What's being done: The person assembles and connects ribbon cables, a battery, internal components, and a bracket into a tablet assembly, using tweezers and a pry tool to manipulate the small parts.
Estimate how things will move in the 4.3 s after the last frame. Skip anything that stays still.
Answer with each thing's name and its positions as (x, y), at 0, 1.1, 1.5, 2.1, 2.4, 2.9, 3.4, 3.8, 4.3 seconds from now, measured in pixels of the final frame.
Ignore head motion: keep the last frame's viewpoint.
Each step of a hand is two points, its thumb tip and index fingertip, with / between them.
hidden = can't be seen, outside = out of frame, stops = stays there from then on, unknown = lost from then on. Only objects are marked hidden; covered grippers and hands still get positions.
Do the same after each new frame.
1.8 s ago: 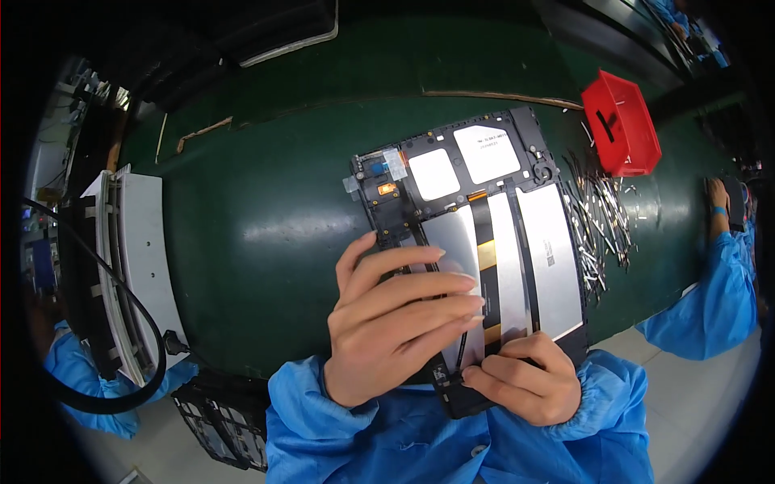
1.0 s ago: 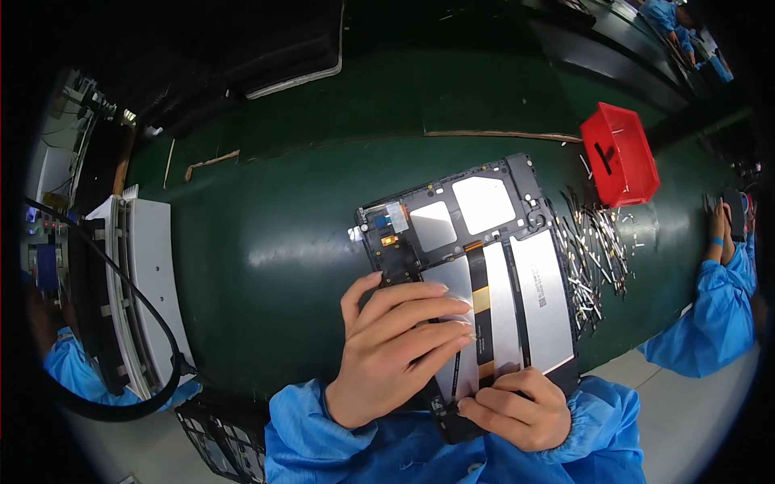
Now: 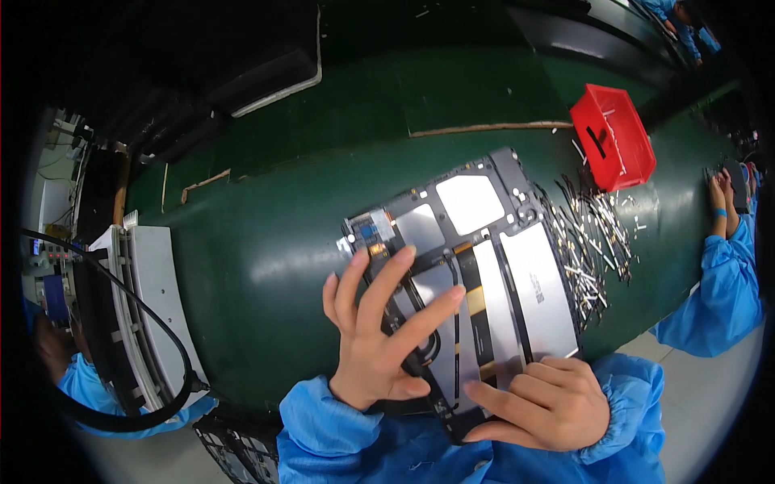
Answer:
black tablet chassis with silver panels: (466, 288) (474, 253) (425, 7) (418, 13) (418, 13) (418, 13) (418, 13) hidden hidden
thin black ribbon cable: (458, 327) (403, 264) outside (418, 2) (418, 2) hidden hidden hidden hidden
thin black ribbon cable: hidden hidden hidden hidden (582, 275) (504, 419) (535, 397) (524, 370) (506, 327)
black pry tool: hidden (628, 347) (634, 309) (595, 290) (602, 285) (571, 432) (554, 418) (524, 395) (475, 393)
left hand: (439, 402)/(448, 296) (402, 452)/(335, 338) (343, 22)/(350, 20) (362, 4)/(354, 5) (398, 268)/(401, 183) (505, 421)/(493, 404) (462, 430)/(462, 411) (453, 455)/(443, 400) (424, 413)/(436, 409)
right hand: (472, 437)/(475, 383) (582, 386)/(578, 301) (609, 303)/(609, 280) (591, 284)/(598, 258) (594, 282)/(599, 273) (524, 448)/(537, 436) (508, 431)/(513, 421) (480, 399)/(493, 388) (471, 398)/(473, 384)

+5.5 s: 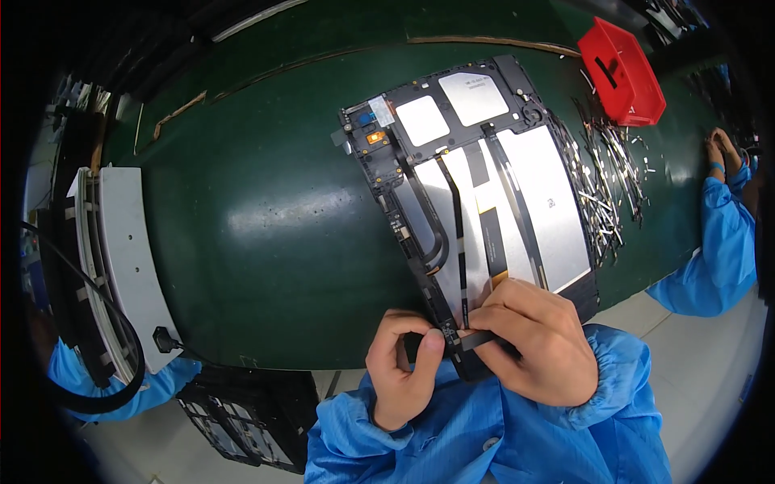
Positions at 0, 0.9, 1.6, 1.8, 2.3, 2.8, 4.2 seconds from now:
thin black ribbon cable: (461, 242) (437, 287) (454, 390) (453, 383) (468, 382) (456, 413) (468, 299)
black pry tool: (480, 339) (485, 342) (496, 396) (502, 393) (542, 398) hidden hidden
white adhesive backing strip: hidden hidden (454, 398) (453, 390) (464, 394) (675, 105) hidden
left hand: (438, 335)/(430, 329) (446, 337)/(431, 334) (449, 380)/(451, 363) (447, 395)/(449, 378) (461, 380)/(456, 360) (470, 364)/(470, 360) (462, 299)/(467, 278)
right hand: (480, 343)/(478, 321) (479, 350)/(472, 324) (462, 383)/(460, 370) (464, 383)/(462, 368) (494, 382)/(479, 366) (689, 116)/(688, 102) (495, 354)/(479, 332)

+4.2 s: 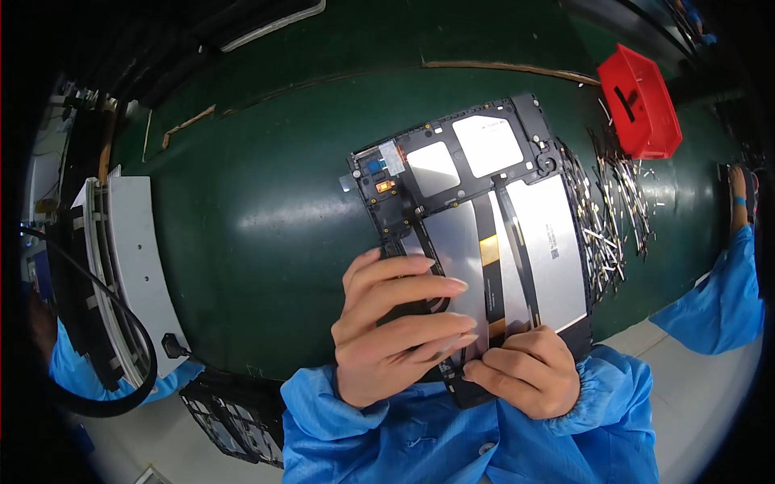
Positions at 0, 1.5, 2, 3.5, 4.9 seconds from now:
black tablet chassis with silver panels: (477, 240) (477, 240) (477, 240) (530, 124) outside
thin black ribbon cable: (466, 336) (465, 272) (467, 277) (536, 102) outside
black pry tool: hidden hidden hidden (659, 294) (607, 278)
left hand: (460, 337)/(466, 322) (449, 392)/(445, 297) (479, 358)/(458, 270) (437, 288)/(345, 147) outside
right hand: (488, 385)/(474, 366) (483, 375)/(476, 365) (486, 376)/(479, 365) (638, 283)/(634, 216) (607, 280)/(611, 266)

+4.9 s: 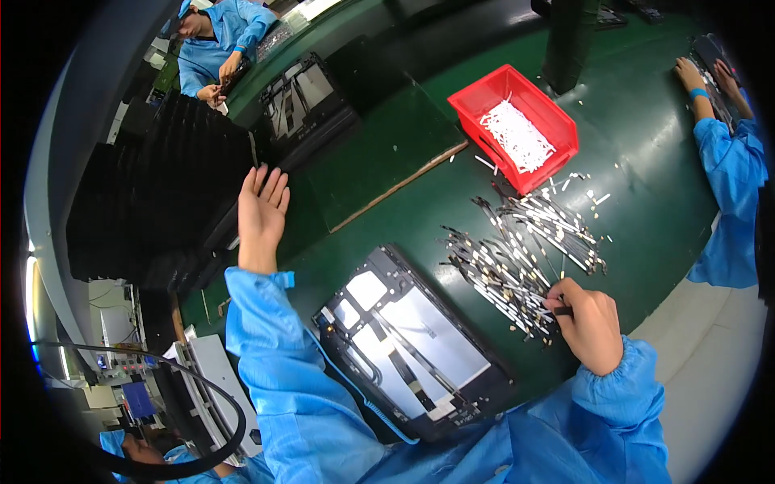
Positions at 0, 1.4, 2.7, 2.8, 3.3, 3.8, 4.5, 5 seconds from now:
thin black ribbon cable: (539, 302) (456, 364) (474, 401) (473, 354) (462, 354) (434, 356) (419, 352) (411, 353)
black pry tool: (562, 311) (526, 431) (500, 423) (485, 414) (457, 411) (433, 408) stops
left hand: (249, 169)/(266, 165) (480, 424)/(478, 418) (400, 440)/(396, 424) (391, 444)/(393, 426) (412, 456)/(416, 417) (408, 422)/(398, 412) (412, 414)/(402, 403) (415, 414)/(406, 404)
right hand: (565, 311)/(561, 299) (481, 439)/(486, 418) (464, 433)/(462, 427) (450, 421)/(450, 414) (433, 411)/(435, 404) (432, 413)/(428, 402) stops

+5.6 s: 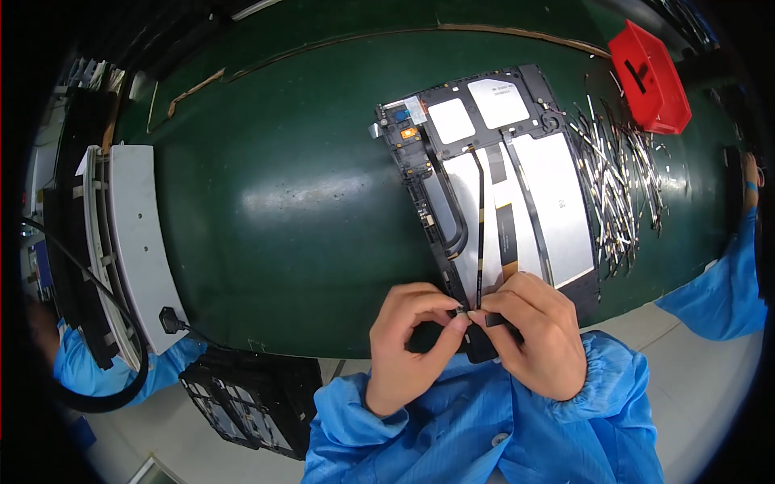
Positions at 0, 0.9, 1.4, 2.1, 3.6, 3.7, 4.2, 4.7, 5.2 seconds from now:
thin black ribbon cable: (481, 227) (464, 348) (471, 384) (463, 376) (473, 303) (475, 300) (479, 296) (509, 245) (485, 253)
black pry tool: (495, 319) (515, 369) (524, 406) (531, 356) hidden hidden hidden hidden hidden
white adhesive backing strip: hidden (453, 370) (465, 395) (453, 392) hidden hidden hidden hidden hidden
left hand: (456, 317)/(447, 299) (456, 360)/(456, 341) (476, 352)/(484, 345) (479, 374)/(483, 365) (477, 302)/(477, 285) (474, 295)/(474, 280) (473, 289)/(472, 277) (497, 271)/(494, 260) (483, 243)/(479, 236)
right hand: (489, 325)/(490, 305) (475, 362)/(474, 345) (505, 387)/(486, 380) (491, 358)/(483, 337) (509, 339)/(503, 320) (500, 332)/(496, 312) (500, 335)/(490, 314) stops

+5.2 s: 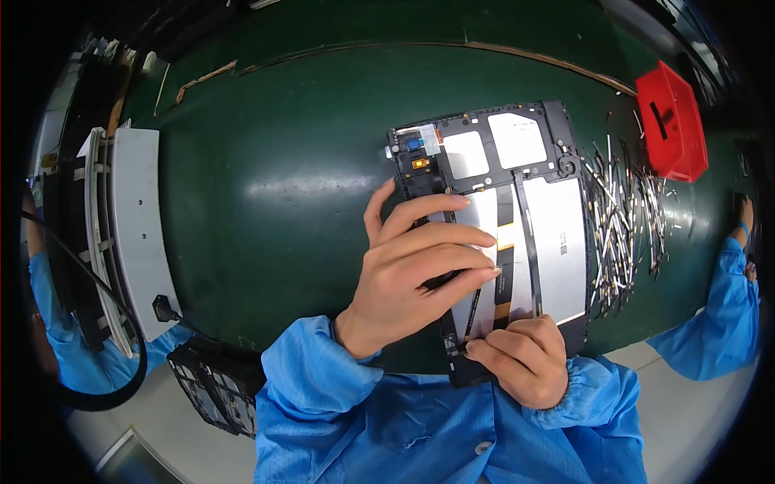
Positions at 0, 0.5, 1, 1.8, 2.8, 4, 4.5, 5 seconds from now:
black tablet chassis with silver panels: (496, 236) (496, 236) (496, 236) (496, 236) (496, 236) outside outside outside
thin black ribbon cable: (482, 284) (477, 287) (476, 283) (483, 262) (479, 273) outside outside outside
black pry tool: hidden hidden hidden hidden hidden (607, 299) (622, 268) (649, 294)
left hand: (482, 274)/(479, 268) (479, 271)/(474, 266) (476, 270)/(472, 268) (474, 385)/(467, 279) (445, 328)/(408, 259) outside outside (496, 331)/(513, 297)
right hand: (486, 364)/(477, 344) (483, 361)/(477, 345) (479, 358)/(476, 347) (482, 368)/(482, 355) (538, 349)/(578, 280) (592, 284)/(603, 266) (613, 248)/(627, 232) (622, 274)/(622, 279)

